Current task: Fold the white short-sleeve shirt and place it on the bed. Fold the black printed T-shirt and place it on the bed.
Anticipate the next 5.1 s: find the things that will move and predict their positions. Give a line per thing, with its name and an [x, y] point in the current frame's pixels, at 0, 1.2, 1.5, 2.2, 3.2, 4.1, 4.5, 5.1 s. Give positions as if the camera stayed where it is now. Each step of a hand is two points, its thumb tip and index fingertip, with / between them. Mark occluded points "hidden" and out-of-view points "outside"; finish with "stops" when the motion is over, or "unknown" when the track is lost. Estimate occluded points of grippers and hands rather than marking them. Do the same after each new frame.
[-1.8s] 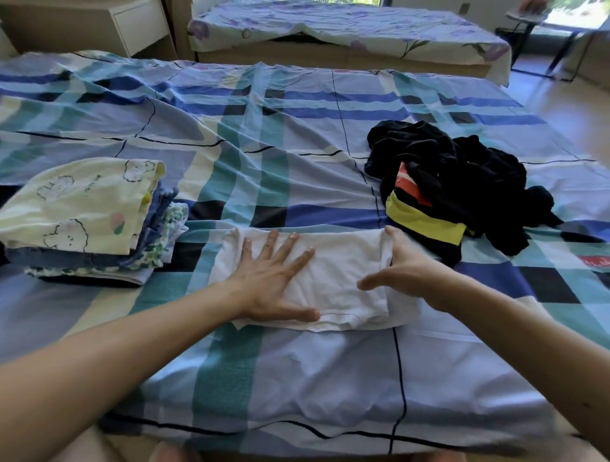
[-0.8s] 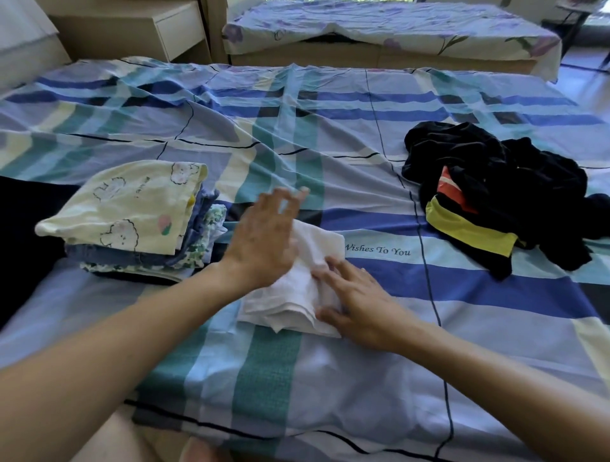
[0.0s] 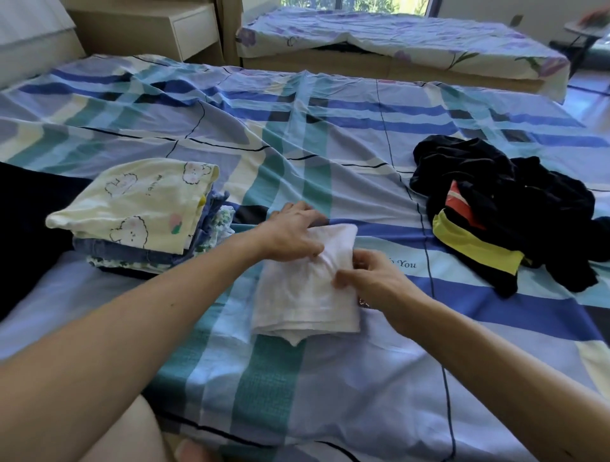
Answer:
white short-sleeve shirt: [307, 284] [167, 198] stops
black printed T-shirt with yellow trim: [472, 205] [472, 205] [472, 205] [472, 205] [442, 223] [391, 240] [380, 239] [376, 220]
crumpled plain black garment: [560, 219] [560, 219] [560, 219] [560, 219] [560, 219] [567, 218] outside outside
left hand: [322, 248]/[326, 216] [137, 173]/[138, 144] [142, 179]/[146, 161] [417, 227]/[406, 209] [407, 200]/[427, 235] [358, 265]/[342, 237] [328, 216]/[315, 203] [290, 132]/[292, 141]
right hand: [337, 285]/[324, 270] [169, 160]/[182, 109] [145, 186]/[166, 153] [480, 217]/[528, 170] [422, 257]/[449, 257] [592, 229]/[581, 216] [434, 248]/[432, 188] [477, 150]/[489, 160]

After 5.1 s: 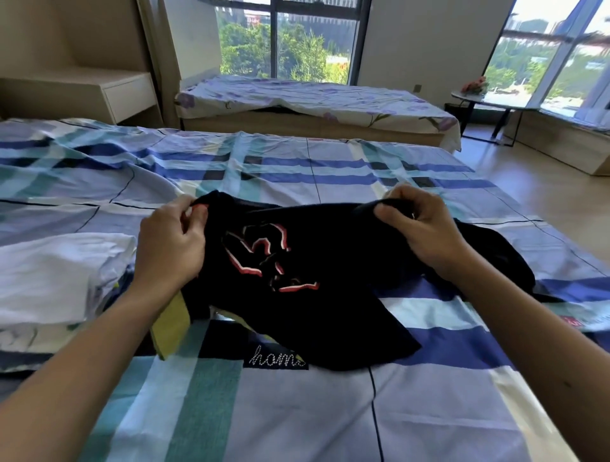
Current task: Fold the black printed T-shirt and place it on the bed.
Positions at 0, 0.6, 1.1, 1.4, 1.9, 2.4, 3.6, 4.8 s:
black printed T-shirt with yellow trim: [300, 276] [321, 320] [320, 339] [335, 339] [330, 329] [361, 344] [398, 357] [374, 372]
left hand: [202, 203]/[207, 210] [283, 285]/[274, 302] [285, 364]/[289, 356] [316, 326]/[314, 273] [300, 295]/[305, 291] [332, 404]/[316, 384] [364, 357]/[341, 339] [333, 327]/[334, 318]
right hand: [372, 210]/[383, 217] [368, 296]/[374, 282] [382, 354]/[398, 345] [406, 324]/[446, 359] [412, 300]/[419, 294] [473, 314]/[484, 313] [500, 285]/[493, 272] [337, 324]/[319, 254]

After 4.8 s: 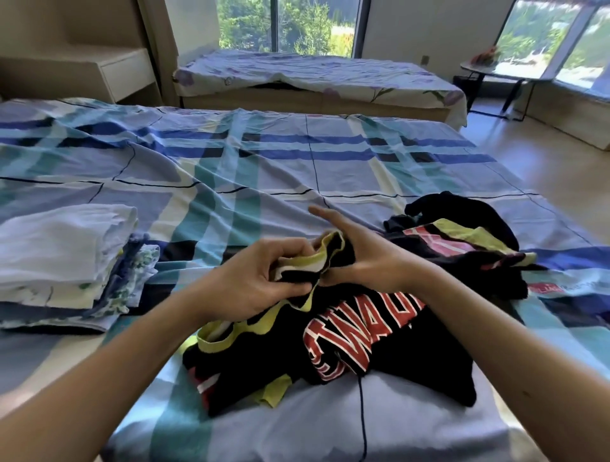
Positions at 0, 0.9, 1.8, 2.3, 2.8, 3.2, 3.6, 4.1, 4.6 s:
black printed T-shirt with yellow trim: [353, 324] [398, 135] hidden [378, 92] [298, 238] [290, 265] [303, 275] [305, 274] [312, 277]
left hand: [314, 283]/[315, 275] outside unknown
right hand: [320, 283]/[305, 220] [544, 23]/[571, 10] unknown

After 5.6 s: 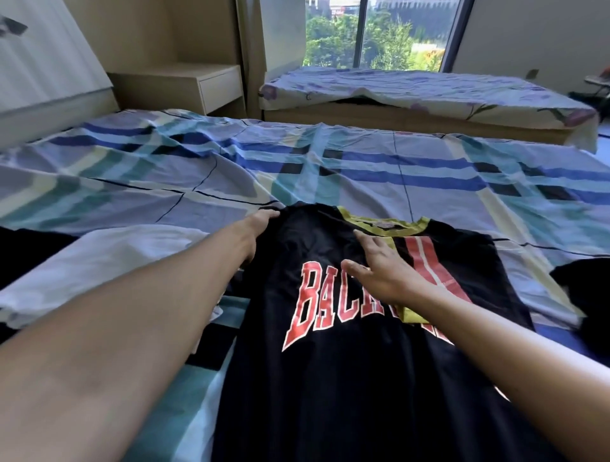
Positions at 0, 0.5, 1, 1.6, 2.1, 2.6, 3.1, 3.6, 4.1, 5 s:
black printed T-shirt with yellow trim: [367, 343] [364, 345] [366, 340] [370, 338] [360, 335] [363, 335] [374, 340] [371, 324] [394, 269] [426, 393]
left hand: [285, 216]/[289, 231] [268, 199]/[284, 200] [310, 226]/[307, 239] [227, 164]/[212, 157] [281, 144]/[284, 171] [308, 277]/[302, 246] [325, 245]/[308, 203] [318, 233]/[315, 219] [341, 114]/[337, 105] [330, 386]/[319, 327]
right hand: [342, 259]/[355, 226] [295, 252]/[301, 228] [295, 262]/[303, 240] [268, 240]/[283, 211] [277, 158]/[263, 169] [339, 258]/[369, 217] [426, 265]/[447, 212] [454, 254]/[446, 243] [464, 162]/[464, 153] [569, 395]/[582, 334]

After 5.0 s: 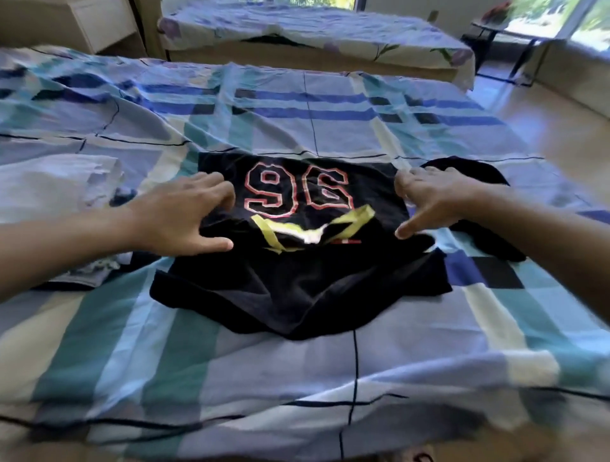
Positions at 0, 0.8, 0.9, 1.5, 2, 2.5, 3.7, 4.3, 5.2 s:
black printed T-shirt with yellow trim: [305, 243] [301, 239] [303, 230] [303, 246] [299, 257] [302, 264] [301, 269] [300, 266] [297, 253]
left hand: [237, 247]/[227, 214] [176, 257]/[172, 256] [159, 245]/[156, 242] [87, 304]/[103, 312] [198, 271]/[212, 227] [198, 212]/[214, 208] [271, 218]/[269, 203] [205, 182]/[204, 176] [155, 275]/[165, 272]
right hand: [395, 233]/[404, 196] [446, 297]/[448, 282] [460, 269]/[465, 261] [479, 289]/[504, 278] [389, 263]/[388, 217] [397, 219]/[375, 205] [363, 230]/[372, 222] [385, 176]/[384, 170] [459, 289]/[444, 285]

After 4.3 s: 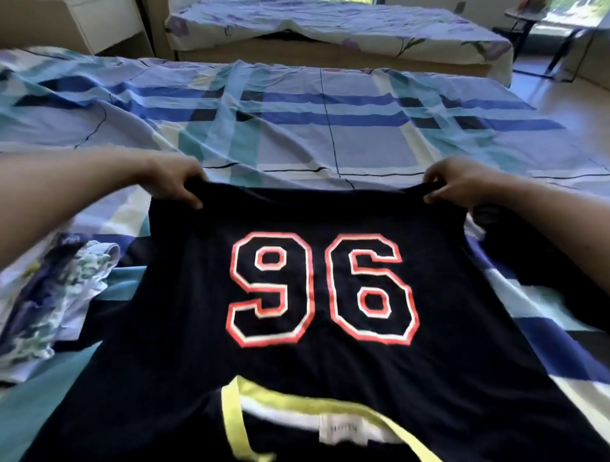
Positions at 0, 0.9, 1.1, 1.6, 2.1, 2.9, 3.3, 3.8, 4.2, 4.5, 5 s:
black printed T-shirt with yellow trim: [315, 319] [311, 322] [312, 324] [312, 324] [289, 329] [192, 336] [203, 310] [218, 314] [234, 288] [245, 283] [174, 200]
left hand: [195, 209]/[194, 202] [97, 373]/[118, 361] [165, 334]/[157, 334] [233, 324]/[223, 253] [340, 392]/[349, 311] [223, 237]/[253, 251] [116, 288]/[116, 217] [231, 295]/[223, 242] [205, 272]/[175, 166] [165, 269]/[169, 236] [46, 167]/[82, 138]
right hand: [427, 202]/[426, 193] [567, 403]/[547, 402] [544, 396]/[545, 385] [428, 305]/[446, 264] [477, 337]/[496, 342] [209, 328]/[199, 238] [250, 301]/[249, 249] [272, 290]/[312, 251] [264, 269]/[245, 224] [278, 215]/[219, 126] [238, 241]/[234, 188]

